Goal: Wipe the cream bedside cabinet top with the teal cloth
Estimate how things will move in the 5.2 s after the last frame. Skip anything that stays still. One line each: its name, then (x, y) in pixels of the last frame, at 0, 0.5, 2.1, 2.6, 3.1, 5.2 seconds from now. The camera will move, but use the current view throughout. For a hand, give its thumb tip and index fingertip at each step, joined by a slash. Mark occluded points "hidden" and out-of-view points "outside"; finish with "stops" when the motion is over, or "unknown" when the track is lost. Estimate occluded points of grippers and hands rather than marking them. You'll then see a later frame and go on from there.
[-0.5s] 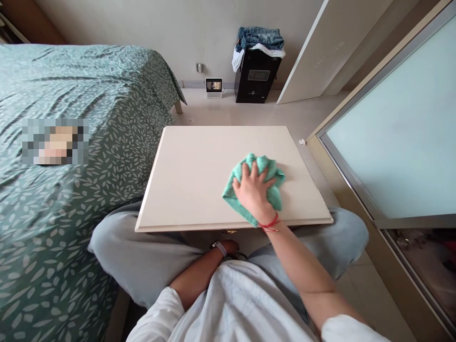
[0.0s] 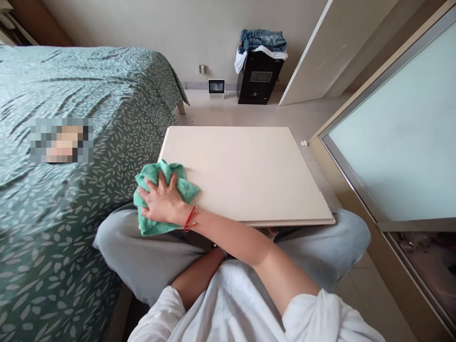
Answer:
teal cloth: (163, 194) (216, 186) (158, 207) (261, 204) (307, 193) (176, 161)
right hand: (139, 208)/(140, 190) (200, 192)/(193, 175) (136, 225)/(132, 207) (243, 207)/(240, 190) (293, 181)/(295, 172) (165, 167)/(157, 157)

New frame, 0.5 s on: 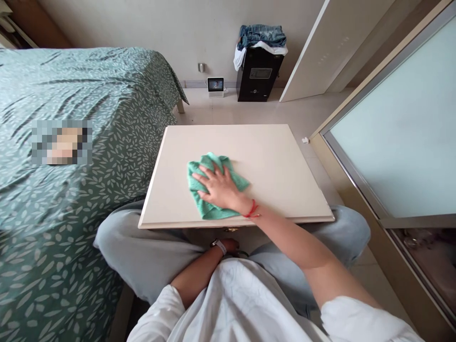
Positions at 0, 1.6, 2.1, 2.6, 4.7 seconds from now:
teal cloth: (214, 185) (157, 206) (260, 202) (306, 191) (175, 161)
right hand: (199, 191)/(192, 175) (135, 224)/(131, 207) (242, 205)/(238, 188) (292, 179)/(295, 169) (164, 167)/(156, 157)

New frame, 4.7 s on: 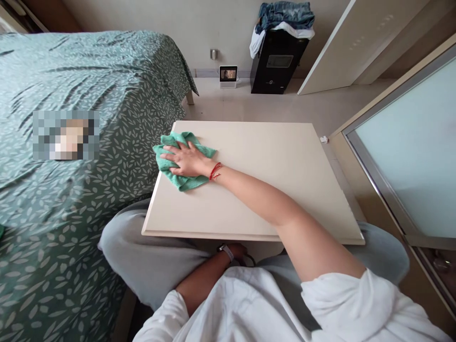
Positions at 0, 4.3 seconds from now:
teal cloth: (182, 160) (321, 185)
left hand: (246, 275)/(245, 259) (244, 263)/(241, 254)
right hand: (171, 166)/(163, 155) (306, 175)/(308, 161)

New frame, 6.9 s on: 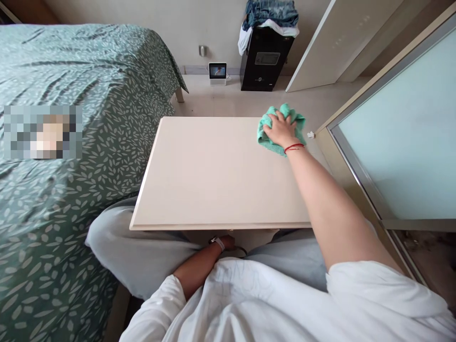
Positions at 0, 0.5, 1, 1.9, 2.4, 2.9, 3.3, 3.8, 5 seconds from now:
teal cloth: (280, 129) (199, 128) (167, 157) (293, 151) (219, 153) (161, 180) (199, 166) (291, 159) (165, 189)
right hand: (264, 125)/(267, 116) (182, 131)/(182, 120) (158, 168)/(146, 158) (284, 141)/(286, 135) (202, 152)/(206, 139) (146, 192)/(136, 178) (190, 175)/(177, 161) (276, 154)/(274, 141) (152, 203)/(139, 187)

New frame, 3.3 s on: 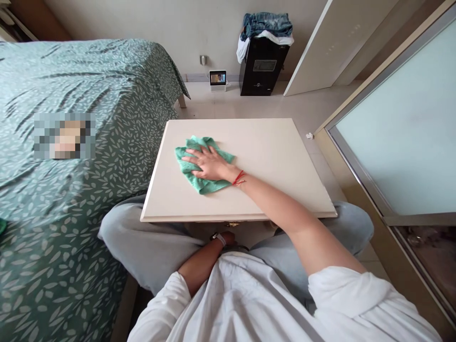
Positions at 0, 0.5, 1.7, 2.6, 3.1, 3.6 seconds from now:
teal cloth: (202, 164) (290, 157) (172, 186) (294, 162) (295, 166) (295, 167)
right hand: (194, 172)/(182, 160) (275, 152)/(273, 140) (159, 199)/(147, 184) (279, 155)/(280, 145) (282, 155)/(286, 149) (281, 155)/(284, 150)

